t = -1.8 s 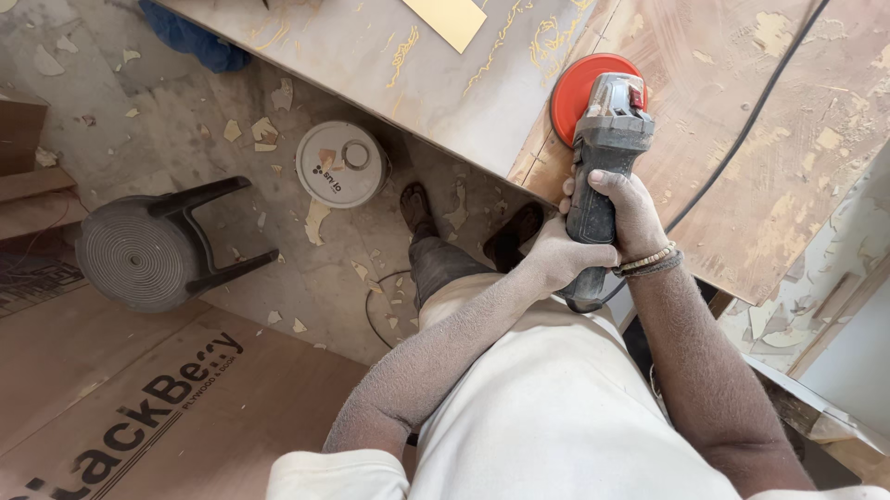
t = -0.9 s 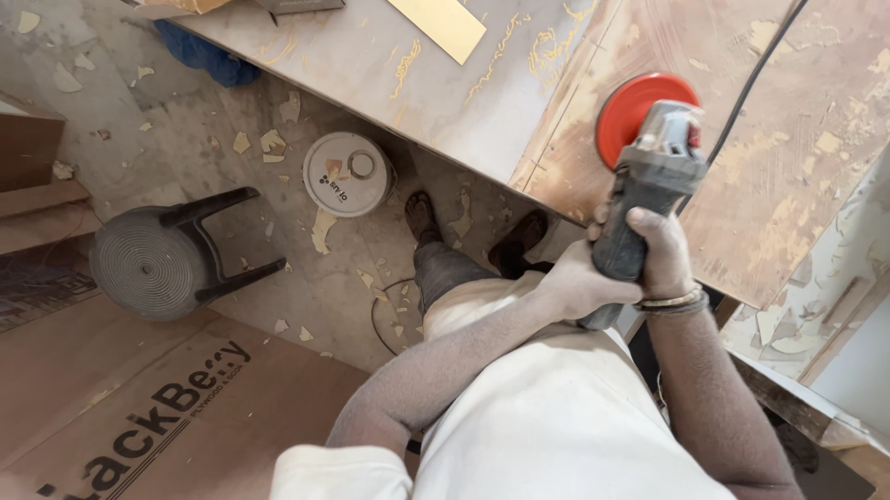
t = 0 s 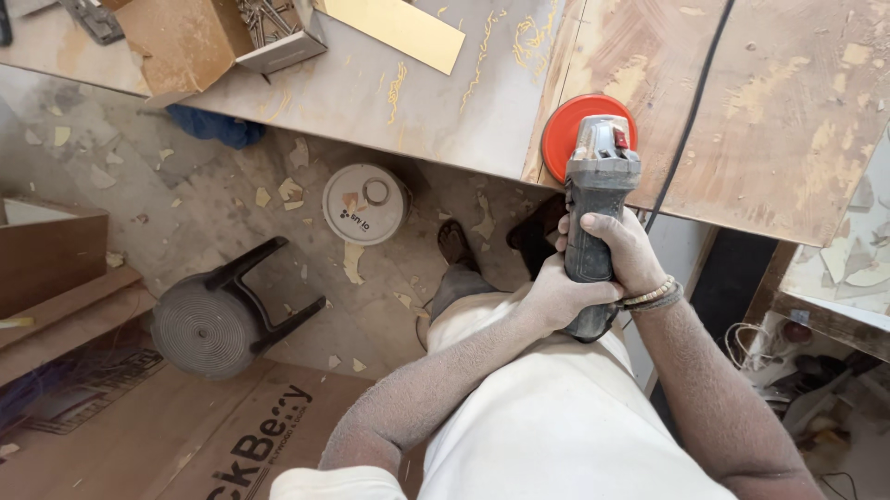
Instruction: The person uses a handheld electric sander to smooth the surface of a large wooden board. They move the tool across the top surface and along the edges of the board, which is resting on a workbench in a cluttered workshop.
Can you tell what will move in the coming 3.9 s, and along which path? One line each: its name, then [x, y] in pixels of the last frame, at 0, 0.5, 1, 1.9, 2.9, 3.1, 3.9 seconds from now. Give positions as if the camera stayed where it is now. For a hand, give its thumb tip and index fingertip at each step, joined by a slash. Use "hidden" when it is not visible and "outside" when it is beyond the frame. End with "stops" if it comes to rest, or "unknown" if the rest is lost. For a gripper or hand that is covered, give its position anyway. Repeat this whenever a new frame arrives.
grey corded electric sander with red disc: [599, 192] [596, 172] [606, 168] [647, 143] [631, 74] stops
left hand: [618, 289]/[608, 270] [617, 273]/[605, 256] [622, 270]/[610, 256] [658, 248]/[638, 228] [647, 179]/[638, 164] stops
right hand: [586, 217]/[572, 203] [586, 196]/[571, 186] [595, 189]/[581, 181] [634, 163]/[621, 153] [622, 89]/[605, 91] stops

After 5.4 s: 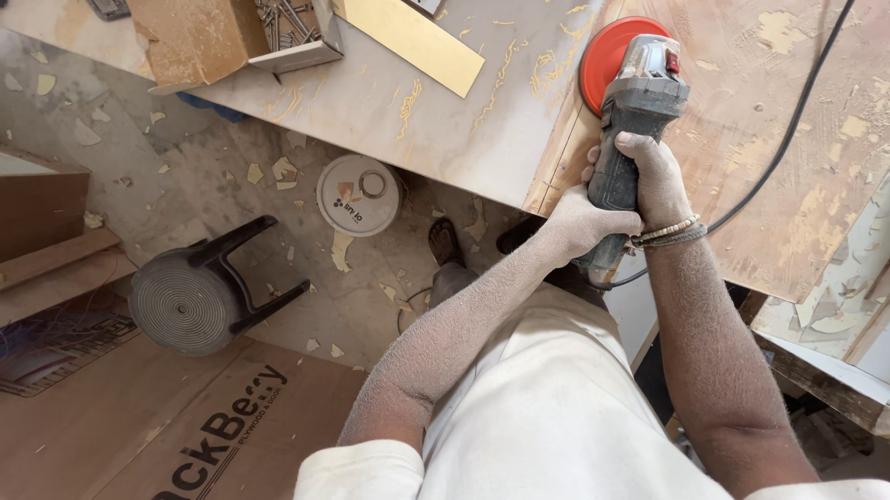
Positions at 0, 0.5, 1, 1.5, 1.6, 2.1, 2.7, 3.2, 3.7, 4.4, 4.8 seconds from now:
grey corded electric sander with red disc: [636, 121] [635, 124] [632, 129] [630, 133] [630, 135] [626, 140] [625, 143] [623, 146] [621, 150] [618, 155] [616, 159]
left hand: [638, 227]/[629, 212] [636, 232]/[628, 215] [634, 235]/[626, 219] [634, 240]/[624, 222] [633, 240]/[624, 221] [630, 245]/[622, 226] [628, 248]/[619, 229] [626, 250]/[617, 232] [624, 254]/[614, 234] [622, 258]/[612, 237] [620, 264]/[613, 242]
right hand: [625, 138]/[608, 136] [624, 142]/[607, 140] [622, 146]/[605, 141] [619, 152]/[604, 145] [619, 154]/[604, 145] [615, 158]/[601, 152] [614, 161]/[600, 155] [613, 166]/[598, 160] [610, 169]/[595, 164] [607, 174]/[593, 169] [607, 178]/[592, 174]

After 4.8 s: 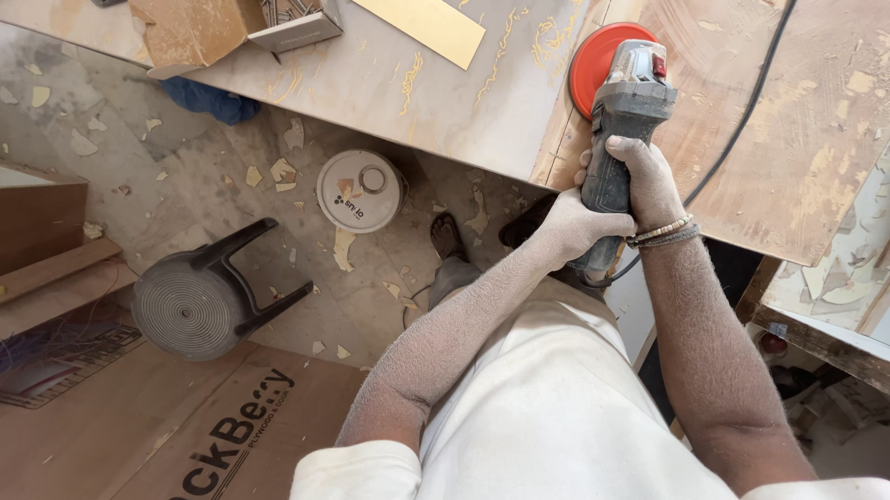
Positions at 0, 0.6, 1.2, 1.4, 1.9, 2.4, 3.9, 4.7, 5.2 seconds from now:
grey corded electric sander with red disc: [623, 122] [621, 132] [620, 143] [622, 148] [616, 161] [608, 169] [594, 214] stops
left hand: [631, 230]/[622, 211] [628, 239]/[617, 221] [629, 247]/[619, 229] [628, 252]/[619, 236] [623, 264]/[613, 245] [616, 268]/[609, 253] [604, 308]/[592, 279] [603, 307]/[593, 281] [601, 311]/[593, 291]
right hand: [615, 141]/[599, 140] [612, 152]/[598, 150] [612, 162]/[597, 160] [614, 168]/[597, 165] [608, 182]/[594, 178] [597, 187]/[585, 185] [582, 235]/[571, 226] [581, 230]/[571, 225] [579, 238]/[568, 228]

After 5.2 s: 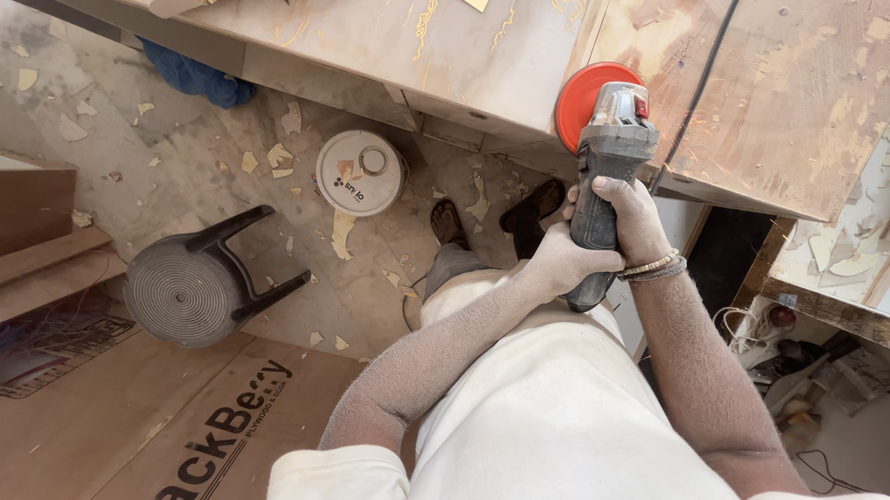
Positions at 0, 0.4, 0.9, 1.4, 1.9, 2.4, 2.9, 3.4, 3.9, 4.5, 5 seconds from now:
grey corded electric sander with red disc: [609, 162] [606, 170] [603, 178] [601, 183] [599, 193] [830, 220] outside outside [800, 59] outside outside
left hand: [620, 263]/[610, 246] [618, 270]/[606, 247] [612, 278]/[603, 261] [609, 282]/[599, 263] [607, 290]/[598, 274] [708, 287]/[695, 254] [611, 93]/[572, 1] outside [688, 142]/[675, 119] [688, 56]/[678, 63] [698, 41]/[681, 52]
right hand: [600, 183]/[586, 176] [596, 190]/[582, 181] [592, 199]/[579, 190] [589, 201]/[577, 195] [586, 212]/[575, 202] [796, 256]/[774, 222] outside outside/[860, 229] [793, 63]/[759, 55] outside outside

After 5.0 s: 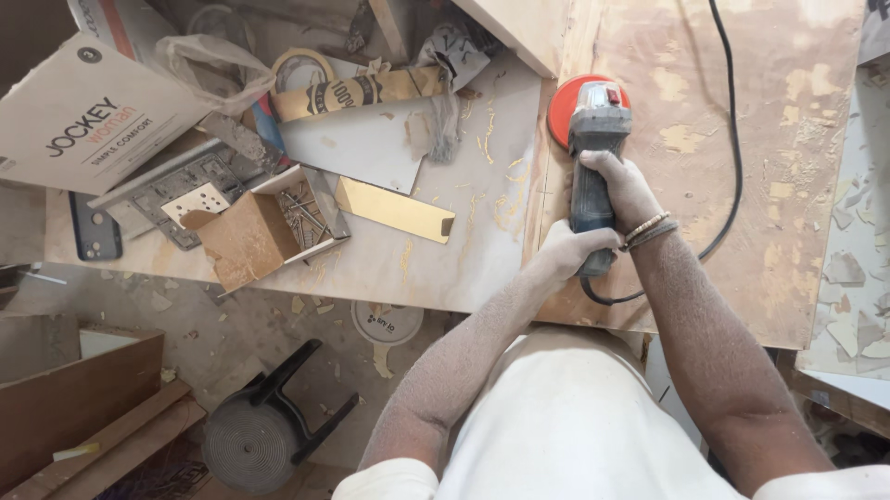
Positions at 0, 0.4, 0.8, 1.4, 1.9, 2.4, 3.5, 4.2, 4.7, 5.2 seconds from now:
grey corded electric sander with red disc: [597, 150] [592, 150] [605, 137] [624, 128] [790, 229] [790, 410] [599, 371] [601, 390] [556, 370] [629, 383]
left hand: [617, 240]/[612, 239] [614, 240]/[610, 238] [624, 225]/[619, 227] [642, 212]/[635, 214] [679, 306]/[688, 326] [514, 325]/[462, 295] [587, 453]/[590, 434] [577, 470]/[577, 456] [561, 454]/[566, 444] [618, 465]/[620, 454]
right hand: [587, 157]/[575, 169] [586, 156]/[574, 166] [600, 140]/[585, 152] [616, 134]/[600, 146] [786, 235]/[755, 205] [786, 424]/[773, 395] [592, 382]/[583, 371] [588, 399]/[579, 385] [547, 386]/[545, 370] [626, 396]/[614, 382]

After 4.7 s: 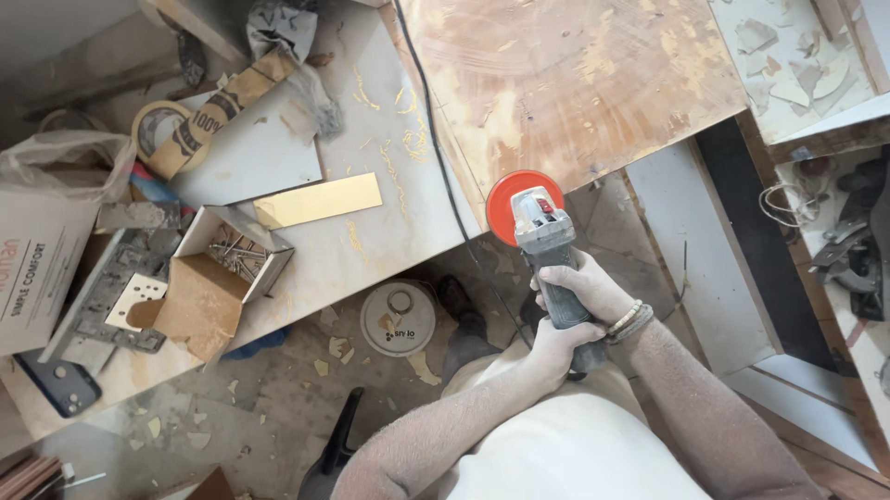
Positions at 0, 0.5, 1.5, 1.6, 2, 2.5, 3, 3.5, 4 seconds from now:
grey corded electric sander with red disc: [549, 257] [620, 228] [681, 204] [671, 209] [650, 223] [627, 223] [677, 188] [677, 166] [590, 188]
left hand: [598, 329]/[600, 319] [654, 307]/[653, 298] [719, 278]/[712, 270] [707, 283]/[702, 276] [660, 279]/[640, 281] [677, 313]/[662, 293] [708, 274]/[698, 263] [709, 245]/[697, 240] [647, 256]/[642, 248]
right hand: [545, 272]/[540, 263] [620, 237]/[607, 236] [685, 211]/[665, 211] [674, 220]/[655, 218] [653, 230]/[634, 223] [627, 235]/[613, 226] [677, 192]/[656, 195] [681, 174]/[660, 173] [592, 196]/[579, 201]

